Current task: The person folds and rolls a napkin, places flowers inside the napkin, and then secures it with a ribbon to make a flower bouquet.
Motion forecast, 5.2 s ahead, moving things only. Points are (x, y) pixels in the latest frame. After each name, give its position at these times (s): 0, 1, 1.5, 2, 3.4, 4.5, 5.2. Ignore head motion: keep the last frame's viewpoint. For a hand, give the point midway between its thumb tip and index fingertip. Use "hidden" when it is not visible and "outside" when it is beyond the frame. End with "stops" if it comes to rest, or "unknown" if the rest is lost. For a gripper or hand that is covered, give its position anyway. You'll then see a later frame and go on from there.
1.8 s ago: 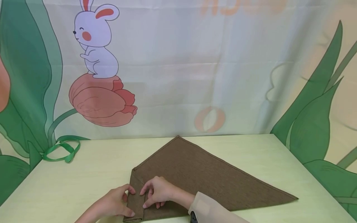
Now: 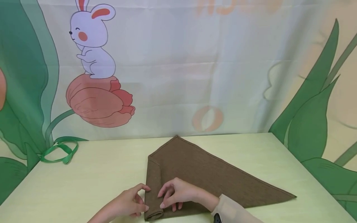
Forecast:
left hand: (153, 192) (154, 197) (157, 194) (159, 192) (175, 190) (173, 191) (160, 194)
right hand: (162, 194) (158, 166) (161, 177) (164, 184) (179, 186) (177, 191) (164, 194)

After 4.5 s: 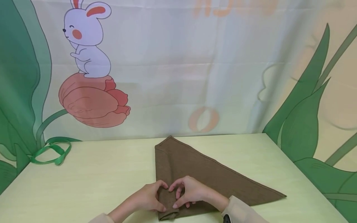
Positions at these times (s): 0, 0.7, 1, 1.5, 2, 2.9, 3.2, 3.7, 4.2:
brown cloth napkin: (198, 177) (187, 179) (188, 179) (191, 179) (194, 177) (194, 178) stops
left hand: (168, 192) (155, 195) (156, 193) (168, 185) (179, 186) (175, 192) stops
right hand: (172, 192) (160, 195) (160, 194) (169, 190) (180, 185) (182, 193) (181, 194) (180, 196) (177, 201)

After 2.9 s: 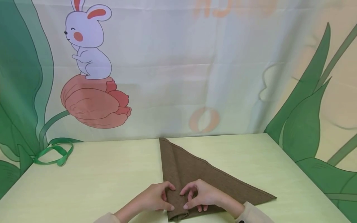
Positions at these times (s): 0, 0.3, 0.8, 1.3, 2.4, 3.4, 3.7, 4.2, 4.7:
left hand: (176, 192) (175, 193) (175, 193) (176, 194) (176, 197) (178, 183) (188, 186) (183, 191) (185, 193)
right hand: (182, 194) (182, 195) (181, 196) (178, 201) (179, 199) (183, 186) (187, 184) (190, 193) (193, 197)

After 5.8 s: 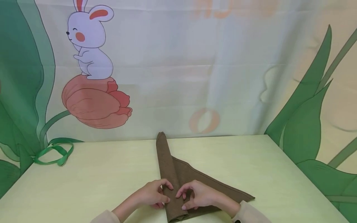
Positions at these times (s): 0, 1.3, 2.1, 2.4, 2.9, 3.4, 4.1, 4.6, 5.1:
left hand: (173, 188) (169, 164) (164, 148) (171, 168) (175, 187) (174, 186) (183, 183) (182, 190) (184, 190)
right hand: (180, 196) (181, 198) (182, 199) (181, 199) (181, 198) (180, 198) (183, 191) (189, 190) (191, 195)

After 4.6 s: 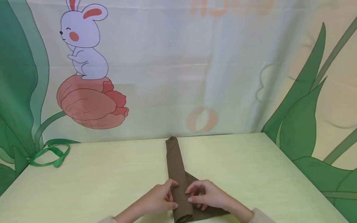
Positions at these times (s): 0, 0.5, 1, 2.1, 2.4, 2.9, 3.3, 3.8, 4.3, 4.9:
brown cloth napkin: (178, 178) (179, 178) (179, 178) (164, 180) (164, 180) (164, 180) (167, 178) (175, 175) (179, 176) (183, 176)
left hand: (179, 189) (181, 189) (181, 191) (165, 192) (166, 192) (167, 191) (170, 185) (185, 182) (183, 188) (185, 188)
right hand: (186, 189) (188, 194) (188, 196) (171, 198) (171, 198) (171, 197) (175, 196) (189, 187) (190, 187) (193, 195)

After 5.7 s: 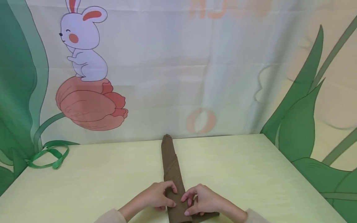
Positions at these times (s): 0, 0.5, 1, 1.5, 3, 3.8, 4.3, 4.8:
brown cloth napkin: (173, 178) (158, 181) (159, 181) (165, 178) (183, 181) (178, 182) (179, 182) (178, 179)
left hand: (176, 193) (162, 197) (163, 196) (173, 191) (185, 191) (176, 198) stops
right hand: (183, 200) (168, 205) (169, 204) (179, 195) (194, 197) (183, 192) (179, 165) (179, 150)

